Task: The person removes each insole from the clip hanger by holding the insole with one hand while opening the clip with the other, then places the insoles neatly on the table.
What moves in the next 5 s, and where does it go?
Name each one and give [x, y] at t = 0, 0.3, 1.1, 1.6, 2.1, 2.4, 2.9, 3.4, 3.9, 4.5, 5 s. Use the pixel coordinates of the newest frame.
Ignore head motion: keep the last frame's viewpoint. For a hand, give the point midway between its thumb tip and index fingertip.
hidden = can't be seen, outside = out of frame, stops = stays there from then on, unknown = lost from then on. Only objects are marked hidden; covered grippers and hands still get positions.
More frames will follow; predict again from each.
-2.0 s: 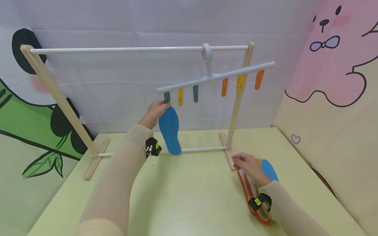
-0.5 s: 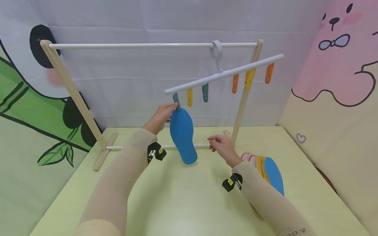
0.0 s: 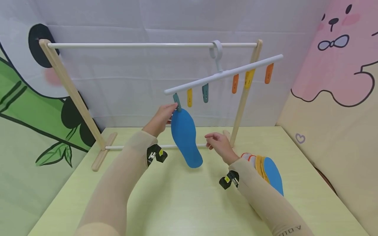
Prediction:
blue insole: [185, 138] [186, 138] [184, 140] [185, 142] [184, 143] [184, 144] [182, 145] [183, 145] [183, 147] [186, 148] [188, 147]
left hand: [173, 106] [173, 107] [173, 107] [174, 103] [171, 100] stops
right hand: [200, 138] [196, 135] [187, 136] [186, 137] [186, 137] [186, 138] [184, 139] [184, 139] [184, 140] [187, 141] [190, 141]

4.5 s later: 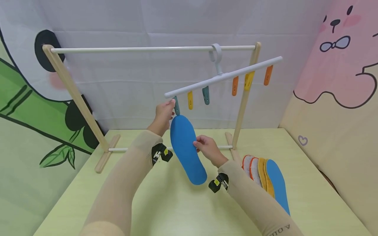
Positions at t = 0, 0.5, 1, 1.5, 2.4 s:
blue insole: [187, 149] [189, 149] [191, 148] [191, 147] [195, 148]
right hand: [188, 142] [190, 143] [192, 141] [193, 140] [197, 141]

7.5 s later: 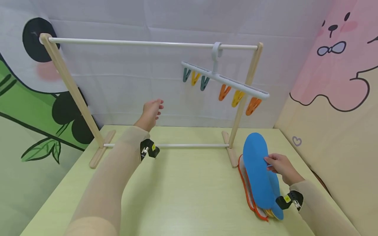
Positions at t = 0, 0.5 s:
blue insole: [259, 170] [266, 181]
right hand: [259, 159] [264, 167]

